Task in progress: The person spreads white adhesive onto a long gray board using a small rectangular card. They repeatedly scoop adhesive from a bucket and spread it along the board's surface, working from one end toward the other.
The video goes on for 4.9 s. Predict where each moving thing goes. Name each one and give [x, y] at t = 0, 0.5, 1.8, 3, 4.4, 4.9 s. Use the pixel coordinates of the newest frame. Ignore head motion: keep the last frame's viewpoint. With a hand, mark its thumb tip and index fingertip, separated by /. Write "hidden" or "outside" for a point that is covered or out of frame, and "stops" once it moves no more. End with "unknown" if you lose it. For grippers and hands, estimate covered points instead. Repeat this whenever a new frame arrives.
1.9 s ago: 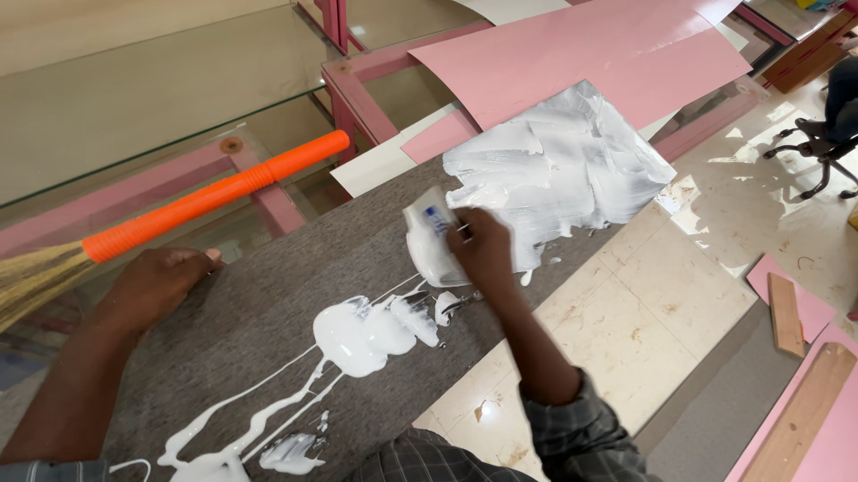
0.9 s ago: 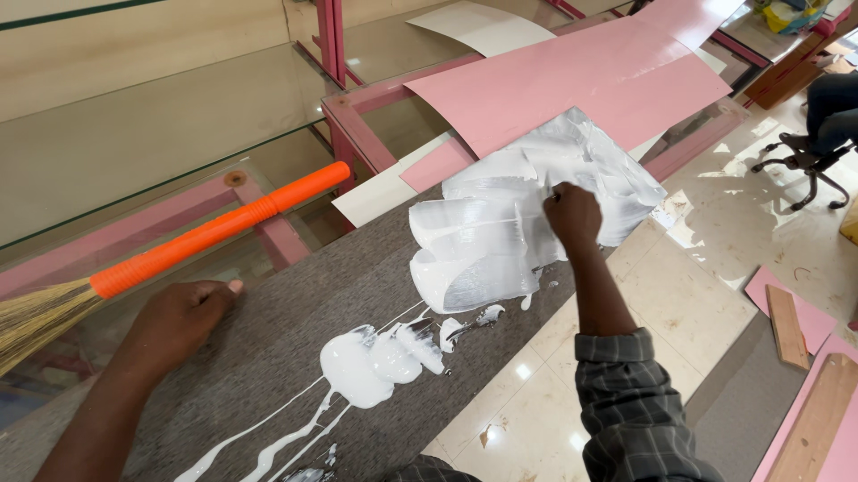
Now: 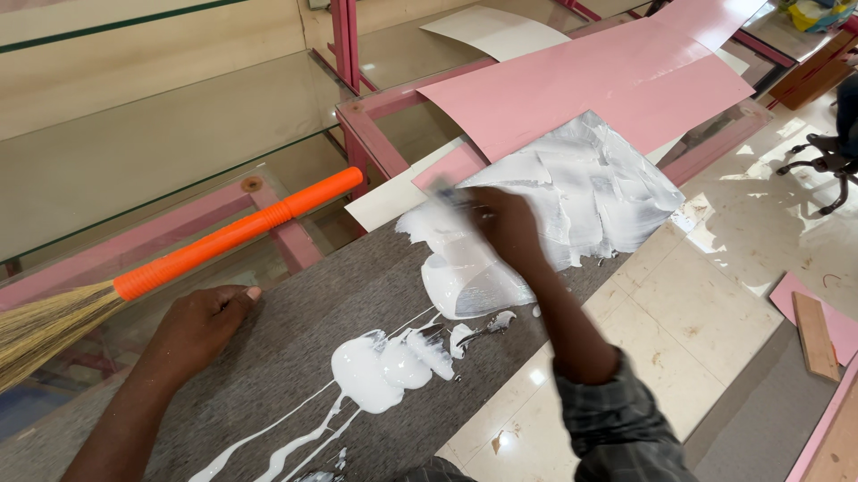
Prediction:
small rectangular spreader card: [449, 197] [465, 201] [566, 167] [477, 230] [346, 300] [281, 270]
long gray board: [355, 345] [353, 342] [348, 347] [310, 391] [278, 394] [284, 396]
left hand: [255, 293]/[250, 306] [251, 290]/[237, 316] [252, 291]/[245, 316] [174, 332]/[184, 334] [143, 331]/[162, 330] [164, 327]/[185, 326]
right hand: [471, 209]/[465, 191] [481, 214]/[475, 208] [575, 175]/[571, 175] [484, 237]/[485, 235] [361, 315]/[363, 310] [296, 296]/[303, 299]

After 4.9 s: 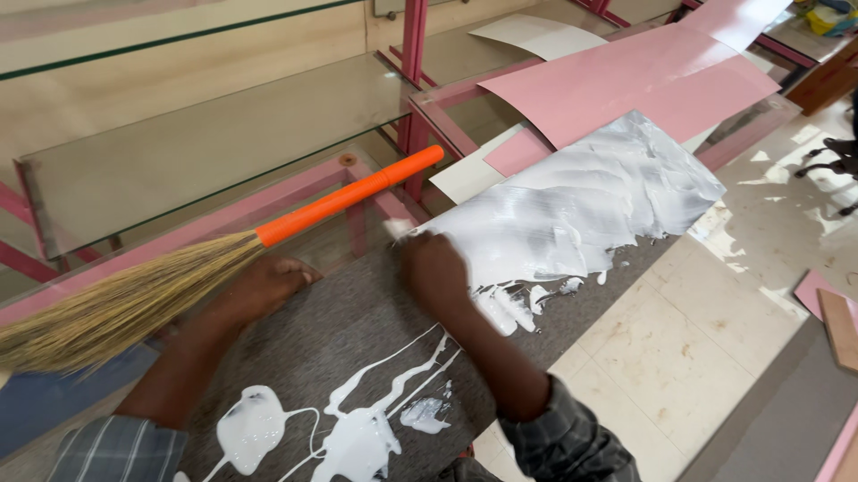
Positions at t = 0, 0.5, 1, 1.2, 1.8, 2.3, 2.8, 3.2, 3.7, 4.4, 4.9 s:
small rectangular spreader card: [399, 232] [494, 290] [511, 291] [519, 271] [486, 245] [475, 246] [518, 236] [299, 272] [372, 256] [320, 226] [395, 272]
long gray board: [402, 341] [395, 346] [403, 347] [398, 345] [403, 340] [398, 350] [412, 336] [373, 350] [365, 359] [384, 335] [375, 346]
left hand: [308, 278]/[317, 282] [376, 223]/[383, 255] [395, 268]/[383, 266] [344, 299]/[341, 275] [262, 322]/[265, 320] [271, 309]/[272, 313] [184, 363]/[170, 370] [157, 359]/[166, 356] [160, 358]/[167, 354] [184, 335]/[189, 332] [189, 332]/[192, 328]
right hand: [412, 253]/[417, 257] [508, 287]/[507, 275] [522, 289]/[520, 277] [533, 272]/[531, 260] [501, 255]/[496, 243] [500, 257]/[498, 256] [530, 233]/[529, 238] [333, 286]/[339, 286] [386, 270]/[391, 274] [336, 247]/[343, 245] [402, 283]/[406, 278]

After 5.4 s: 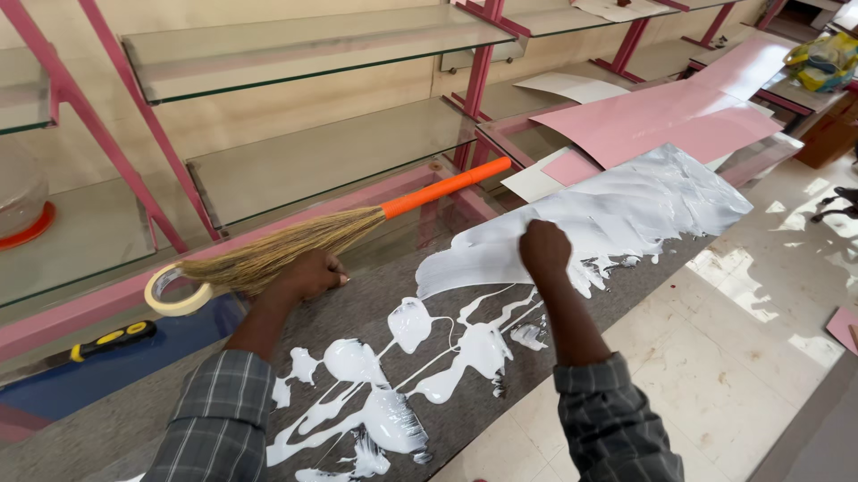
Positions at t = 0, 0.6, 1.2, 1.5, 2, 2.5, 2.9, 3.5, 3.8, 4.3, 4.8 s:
small rectangular spreader card: [527, 222] [484, 217] [419, 247] [527, 271] [474, 269] [476, 276] [429, 300] [463, 262] [322, 275] [427, 264] [474, 249]
long gray board: [476, 305] [477, 300] [478, 303] [481, 304] [484, 314] [479, 318] [458, 328] [430, 323] [434, 323] [429, 315] [424, 314]
left hand: [344, 281]/[343, 277] [346, 279]/[345, 278] [349, 282]/[347, 280] [348, 281]/[346, 277] [359, 277]/[350, 287] [293, 315]/[287, 312] [212, 347]/[224, 322] [199, 349]/[210, 324] [206, 346]/[215, 323] [213, 322]/[213, 319] [213, 320]/[211, 319]
right hand: [529, 234]/[528, 238] [495, 221]/[491, 221] [444, 250]/[443, 249] [529, 273]/[532, 272] [486, 278]/[487, 284] [488, 287]/[488, 292] [442, 296]/[444, 301] [468, 275]/[470, 279] [345, 290]/[346, 293] [436, 266]/[439, 269] [476, 257]/[476, 260]

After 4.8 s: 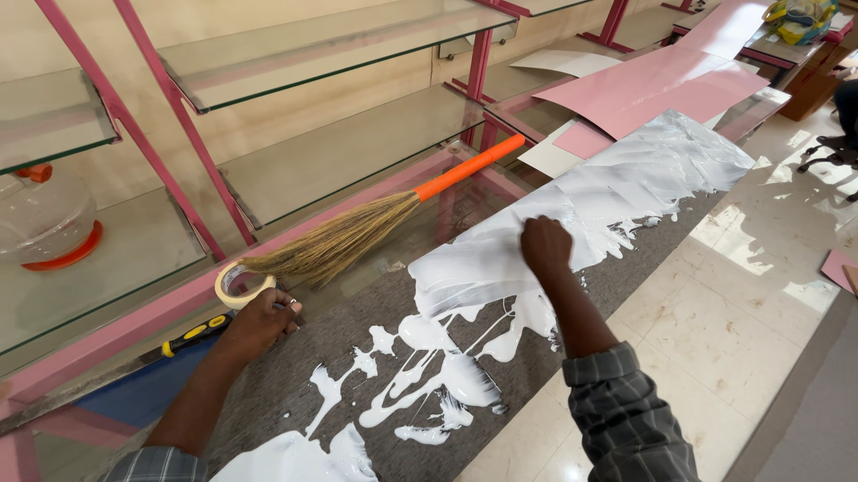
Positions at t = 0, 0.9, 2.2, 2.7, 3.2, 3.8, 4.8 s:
small rectangular spreader card: [523, 222] [474, 228] [445, 281] [444, 258] [435, 233] [435, 219] [486, 275]
long gray board: [489, 284] [495, 290] [482, 300] [473, 320] [469, 321] [472, 315] [474, 310]
left hand: [300, 306]/[293, 307] [304, 304]/[295, 312] [303, 281]/[297, 300] [290, 272]/[302, 302] [288, 279]/[297, 306] [286, 276]/[299, 299] [306, 276]/[311, 301]
right hand: [525, 229]/[525, 233] [488, 235]/[488, 238] [454, 274]/[456, 278] [444, 273]/[445, 279] [442, 247]/[446, 252] [437, 223]/[450, 229] [497, 264]/[501, 268]

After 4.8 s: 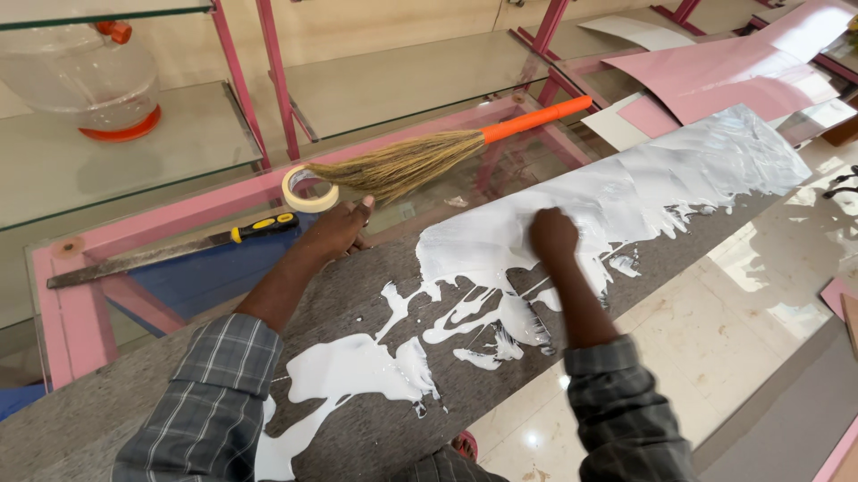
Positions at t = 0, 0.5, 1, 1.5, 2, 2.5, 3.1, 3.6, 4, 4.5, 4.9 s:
small rectangular spreader card: [528, 228] [428, 252] [428, 288] [353, 310] [328, 338] [349, 322] [432, 288] [456, 278] [509, 254] [443, 258] [502, 242]
long gray board: [526, 254] [518, 268] [506, 279] [447, 289] [410, 349] [429, 326] [452, 320] [450, 317] [444, 317] [449, 312] [441, 305]
left hand: [371, 195]/[364, 222] [317, 213]/[314, 230] outside outside outside outside outside [231, 354]/[196, 319] [206, 339]/[197, 337] [200, 340]/[196, 336] [197, 342]/[188, 339]
right hand: [541, 218]/[543, 223] [438, 255]/[439, 253] [434, 281]/[435, 275] [360, 307]/[368, 304] [334, 336]/[347, 334] [354, 317]/[359, 318] [441, 281]/[452, 283] [462, 270]/[471, 269] [514, 267]/[516, 269] [454, 259]/[454, 250] [512, 232]/[513, 236]

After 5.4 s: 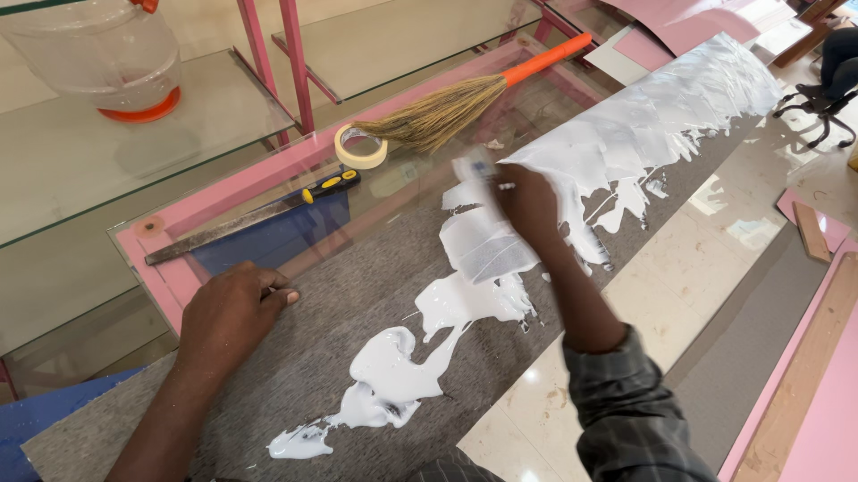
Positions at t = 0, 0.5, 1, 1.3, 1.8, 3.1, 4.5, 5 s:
small rectangular spreader card: [475, 174] [508, 151] [566, 150] [490, 152] [594, 176] [519, 145] [485, 270] [525, 299]
left hand: [293, 297]/[286, 297] [297, 298]/[286, 298] [296, 299]/[286, 296] [299, 299]/[288, 299] [298, 291]/[287, 295] [304, 294]/[290, 298] [351, 248]/[341, 254] [397, 200]/[401, 221]
right hand: [493, 182]/[495, 169] [516, 161]/[517, 166] [578, 157]/[575, 160] [504, 165]/[506, 168] [607, 181]/[604, 181] [534, 159]/[530, 155] [503, 274]/[500, 263] [539, 301]/[535, 286]

